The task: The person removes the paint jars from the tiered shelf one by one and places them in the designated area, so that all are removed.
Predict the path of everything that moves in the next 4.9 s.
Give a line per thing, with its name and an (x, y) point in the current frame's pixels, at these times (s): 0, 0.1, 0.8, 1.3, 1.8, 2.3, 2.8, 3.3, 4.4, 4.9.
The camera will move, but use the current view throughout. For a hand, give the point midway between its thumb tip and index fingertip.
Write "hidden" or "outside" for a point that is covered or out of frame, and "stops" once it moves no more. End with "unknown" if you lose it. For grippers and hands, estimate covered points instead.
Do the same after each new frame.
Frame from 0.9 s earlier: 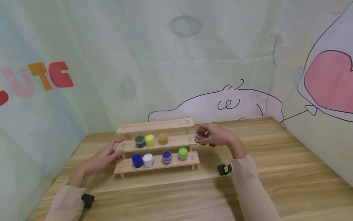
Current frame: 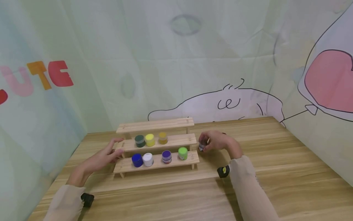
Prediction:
ochre paint jar: (163, 138) (163, 138) (163, 138) (163, 138) (163, 138) (163, 138) (163, 138) (163, 138) (171, 136) (178, 135)
right hand: (195, 146) (195, 147) (195, 149) (194, 148) (189, 140) (185, 139) (173, 138) (157, 137) (160, 139) (168, 136)

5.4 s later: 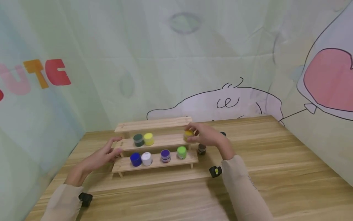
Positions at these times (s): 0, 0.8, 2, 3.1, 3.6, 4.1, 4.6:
ochre paint jar: (189, 135) (205, 137) (213, 145) stops
right hand: (179, 135) (196, 138) (205, 146) (204, 146) (201, 141) (192, 133) (180, 132)

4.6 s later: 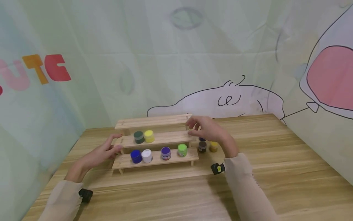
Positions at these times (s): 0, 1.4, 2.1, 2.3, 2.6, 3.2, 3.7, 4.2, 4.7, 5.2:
bright yellow paint jar: (149, 136) (149, 136) (152, 139) (156, 140) (173, 126) (201, 126) (217, 128) (222, 137) (222, 144) (222, 147)
right hand: (180, 130) (143, 137) (145, 140) (149, 140) (163, 125) (190, 125) (206, 128) (212, 136) (213, 144) (213, 147)

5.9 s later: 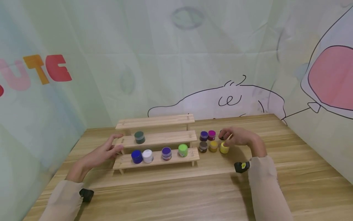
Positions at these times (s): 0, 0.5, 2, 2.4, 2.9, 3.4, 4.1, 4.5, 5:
dark green paint jar: (140, 138) (140, 138) (140, 138) (140, 138) (140, 138) (141, 140) (151, 137) (155, 138) (159, 138)
right hand: (214, 141) (207, 128) (147, 136) (140, 142) (134, 137) (130, 139) (141, 137) (144, 138) (148, 138)

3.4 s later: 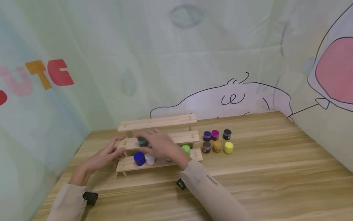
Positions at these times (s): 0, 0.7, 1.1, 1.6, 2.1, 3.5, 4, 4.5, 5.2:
dark green paint jar: (143, 141) (153, 139) (157, 140) (160, 139) (172, 140) (203, 139) (222, 142) (233, 148) (240, 143)
right hand: (132, 142) (143, 139) (146, 139) (150, 139) (161, 139) (194, 141) (212, 143) (223, 147) (228, 144)

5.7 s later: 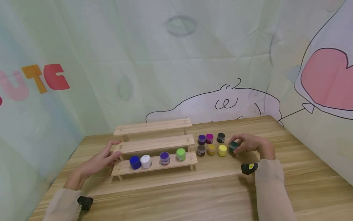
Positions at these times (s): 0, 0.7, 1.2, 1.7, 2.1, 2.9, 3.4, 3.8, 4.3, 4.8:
light green paint jar: (181, 155) (181, 155) (181, 155) (181, 155) (181, 155) (179, 155) (183, 158) (193, 160) (205, 163) (207, 169)
right hand: (224, 148) (222, 146) (208, 139) (189, 149) (178, 156) (172, 155) (175, 158) (186, 162) (198, 163) (200, 170)

